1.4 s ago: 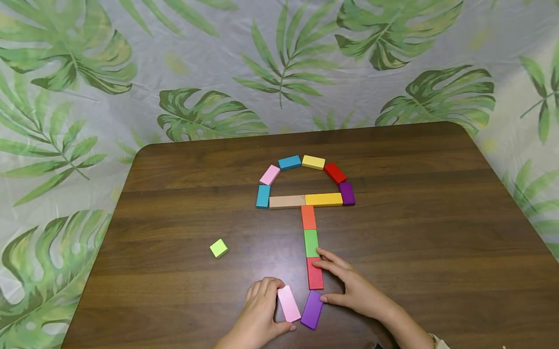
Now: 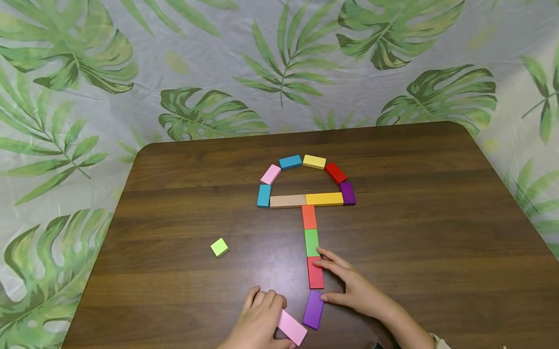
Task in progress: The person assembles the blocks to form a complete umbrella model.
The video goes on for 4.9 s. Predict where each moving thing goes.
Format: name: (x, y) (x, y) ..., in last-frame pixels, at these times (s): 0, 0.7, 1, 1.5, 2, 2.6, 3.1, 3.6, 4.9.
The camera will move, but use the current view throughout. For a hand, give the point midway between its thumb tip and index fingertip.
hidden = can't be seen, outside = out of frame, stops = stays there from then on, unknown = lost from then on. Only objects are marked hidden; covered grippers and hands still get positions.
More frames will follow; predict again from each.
small lime green cube: (219, 247) (219, 247) (219, 247) (219, 247) (219, 247) (219, 247) (219, 247) (227, 248) (272, 280)
left hand: (292, 323) (293, 316) (292, 313) (279, 286) (242, 247) (225, 242) (224, 248) (232, 250) (276, 279)

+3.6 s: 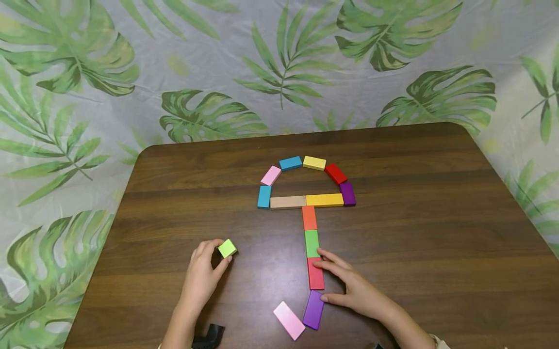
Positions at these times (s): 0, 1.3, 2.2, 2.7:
small lime green cube: (227, 249) (272, 280) (274, 290) (276, 292)
left hand: (232, 250) (276, 280) (279, 288) (279, 287)

